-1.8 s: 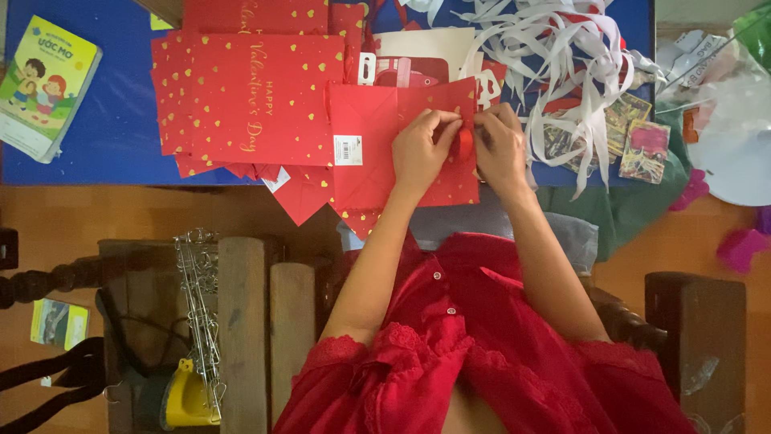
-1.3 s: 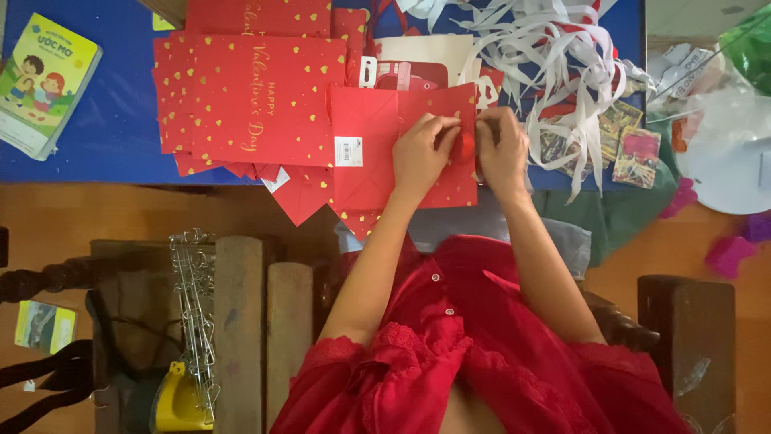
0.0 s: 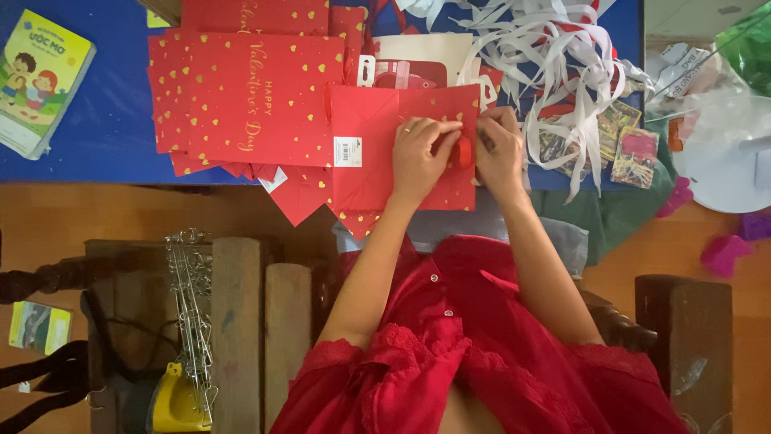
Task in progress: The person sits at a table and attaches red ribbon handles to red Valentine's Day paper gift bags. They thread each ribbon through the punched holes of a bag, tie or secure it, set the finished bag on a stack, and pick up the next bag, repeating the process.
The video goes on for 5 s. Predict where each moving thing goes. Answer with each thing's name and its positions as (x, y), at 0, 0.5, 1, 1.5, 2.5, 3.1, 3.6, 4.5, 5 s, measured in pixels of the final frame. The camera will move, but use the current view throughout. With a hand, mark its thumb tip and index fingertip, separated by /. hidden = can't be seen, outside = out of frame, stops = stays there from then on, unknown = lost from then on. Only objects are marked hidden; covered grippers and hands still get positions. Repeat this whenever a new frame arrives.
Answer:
red gift bag with gold hearts: (404, 147) (405, 147) (404, 147) (404, 147) (403, 148) (404, 147) (404, 148) (387, 154) (365, 140)
red ribbon handle: (463, 149) (443, 145) (443, 144) (443, 153) (467, 132) (475, 129) (480, 129) (438, 137) (407, 120)
left hand: (457, 134)/(456, 125) (433, 125)/(430, 116) (431, 123)/(432, 118) (441, 127)/(444, 120) (472, 146)/(450, 137) (464, 140)/(451, 134) (465, 139)/(453, 135) (436, 145)/(435, 124) (395, 129)/(393, 114)
right hand: (477, 131)/(476, 122) (475, 130)/(474, 120) (475, 130)/(476, 122) (477, 128)/(478, 111) (474, 146)/(468, 130) (475, 137)/(480, 118) (501, 124)/(498, 122) (455, 154)/(444, 137) (493, 161)/(480, 134)

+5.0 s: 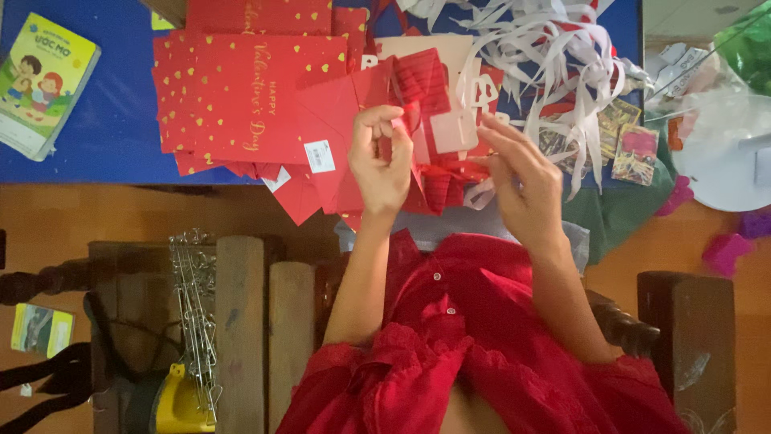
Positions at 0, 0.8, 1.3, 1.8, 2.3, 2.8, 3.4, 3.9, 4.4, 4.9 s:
red gift bag with gold hearts: (367, 139) (402, 141) (285, 87) (249, 86) stops
red ribbon handle: (410, 118) hidden hidden hidden (312, 90) stops
tangle of white ribbons: (557, 71) (557, 71) (557, 71) (557, 71) (557, 71) (557, 71) (557, 71) (557, 71) (573, 76) (555, 68)
left hand: (399, 127)/(397, 111) (468, 149)/(475, 136) (384, 162)/(379, 151) (420, 151)/(416, 136) (467, 146)/(442, 106) (482, 220)/(482, 169) (498, 265)/(495, 218) (487, 255)/(481, 221) (505, 211)/(493, 196) (481, 121)/(473, 122)
right hand: (495, 157)/(483, 130) (471, 174)/(477, 127) (351, 115)/(363, 51) (440, 148)/(428, 128) (494, 144)/(489, 129) (494, 138)/(490, 124) (523, 133)/(520, 120) (478, 119)/(492, 94) (553, 107)/(560, 93) (533, 100)/(533, 93)

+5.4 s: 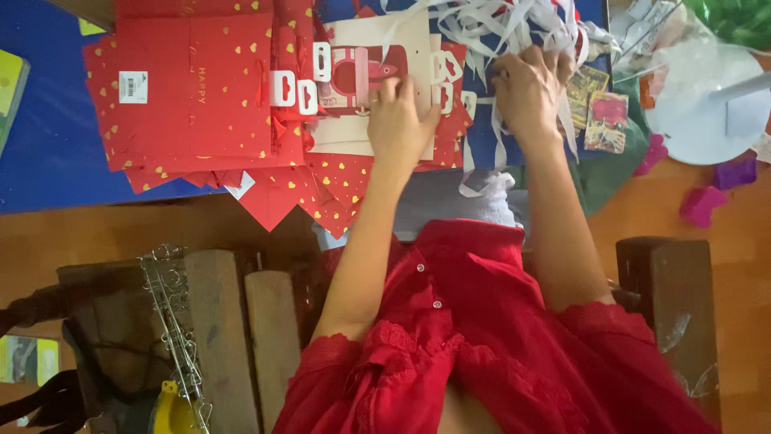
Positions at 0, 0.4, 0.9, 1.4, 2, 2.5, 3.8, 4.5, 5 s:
cream 'Packed with Love' gift bag: (367, 76) (362, 76) (363, 73) (370, 96) (371, 97) (386, 124) (380, 121) stops
red ribbon handle: hidden (531, 36) (512, 77) (509, 114) (508, 117) (511, 123) (451, 141) (421, 137) (413, 136)
left hand: (436, 108)/(408, 79) (410, 107)/(400, 94) (421, 85)/(407, 91) (416, 125)/(408, 129) (417, 131)/(410, 133) (439, 157)/(440, 156) (414, 129)/(415, 134) (402, 121)/(404, 125) (430, 147)/(421, 151)
right hand: (497, 80)/(497, 71) (509, 45)/(509, 42) (464, 89)/(465, 80) (427, 126)/(428, 119) (428, 136)/(430, 130) (453, 151)/(459, 149) (446, 149)/(444, 137) (448, 151)/(446, 139) (445, 157)/(441, 144)

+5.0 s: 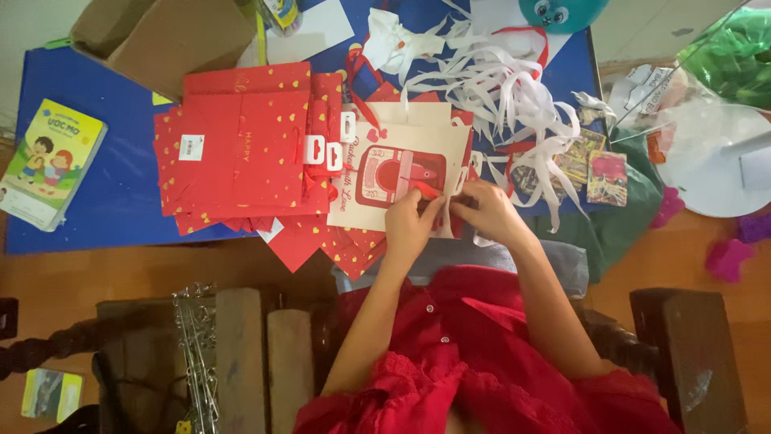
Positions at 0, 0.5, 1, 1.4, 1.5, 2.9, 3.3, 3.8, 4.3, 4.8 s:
cream 'Packed with Love' gift bag: (398, 175) (399, 181) (398, 182) (397, 180) (397, 179) (398, 214) stops
red ribbon handle: (425, 189) (412, 194) (404, 192) (412, 202) (414, 206) (425, 248) stops
left hand: (441, 199)/(433, 202) (415, 192)/(417, 193) (405, 189)/(409, 185) (424, 204)/(427, 203) (431, 211)/(435, 208) (427, 194)/(428, 184) (441, 203)/(441, 201) (444, 210)/(441, 209) (445, 206)/(443, 204) (452, 204)/(447, 202)
right hand: (455, 208)/(451, 196) (459, 208)/(453, 197) (459, 206)/(455, 200) (465, 190)/(465, 201) (460, 193)/(465, 200) (464, 209)/(474, 180) (457, 208)/(462, 200) (457, 201)/(461, 204) stops

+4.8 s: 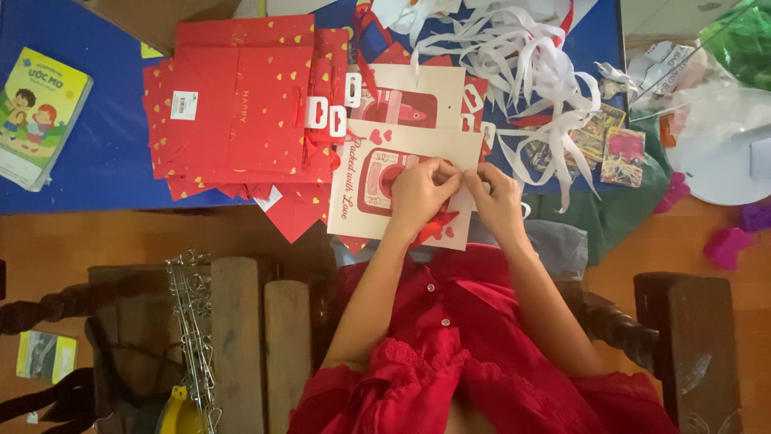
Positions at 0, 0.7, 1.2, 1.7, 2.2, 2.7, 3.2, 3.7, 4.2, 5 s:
cream 'Packed with Love' gift bag: (404, 184) (403, 185) (400, 186) (398, 184) (398, 184) (398, 184) (397, 184) (399, 185) (396, 193) (425, 224)
red ribbon handle: (434, 225) (434, 225) (434, 220) (436, 216) (472, 176) (475, 176) (494, 164) (485, 166) (466, 187) (453, 214)
left hand: (462, 177)/(456, 175) (464, 179)/(454, 179) (461, 168)/(450, 173) (459, 168)/(450, 173) (458, 168)/(449, 175) (459, 169)/(449, 174) (458, 169)/(449, 176) (459, 168)/(448, 176) (445, 172)/(432, 184) (437, 208)/(423, 227)
right hand: (469, 173)/(469, 176) (475, 182)/(468, 174) (474, 177)/(470, 174) (464, 178)/(462, 162) (478, 176)/(481, 163) (477, 173)/(479, 161) (463, 180)/(464, 170) (538, 154)/(533, 150) (466, 189)/(459, 185) (476, 268)/(482, 260)

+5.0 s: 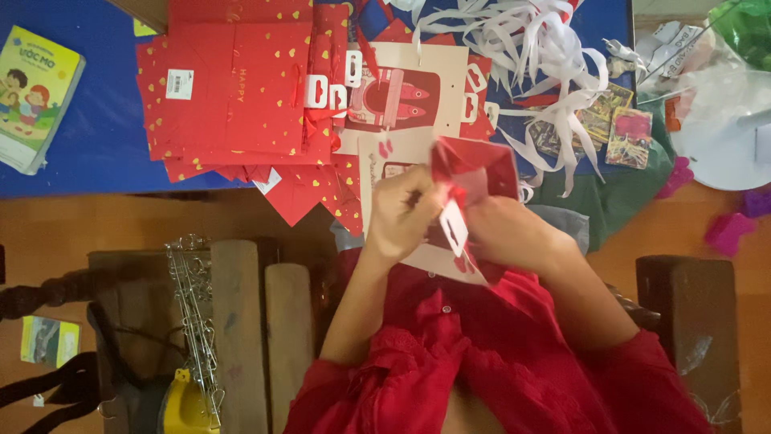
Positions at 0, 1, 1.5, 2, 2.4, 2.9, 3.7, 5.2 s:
cream 'Packed with Love' gift bag: (428, 205) (409, 233) (428, 138) (417, 147) stops
red ribbon handle: (455, 195) hidden hidden hidden (475, 162) (475, 162) hidden hidden
red ribbon handle: (536, 100) (536, 100) (536, 100) (536, 100) (536, 100) (532, 93) (514, 120) (519, 113)
left hand: (440, 188)/(425, 208) (466, 245)/(450, 251) (430, 183)/(436, 170) (482, 174)/(459, 157) (456, 166)/(445, 167) (452, 175)/(445, 169) (439, 164)/(440, 165) (445, 177)/(446, 169)
right hand: (479, 251)/(484, 242) (465, 232)/(465, 209) (499, 168)/(487, 165) (477, 193)/(480, 185) (521, 129)/(521, 121) (516, 100)/(517, 94) (457, 174)/(460, 170) (461, 177)/(463, 171)

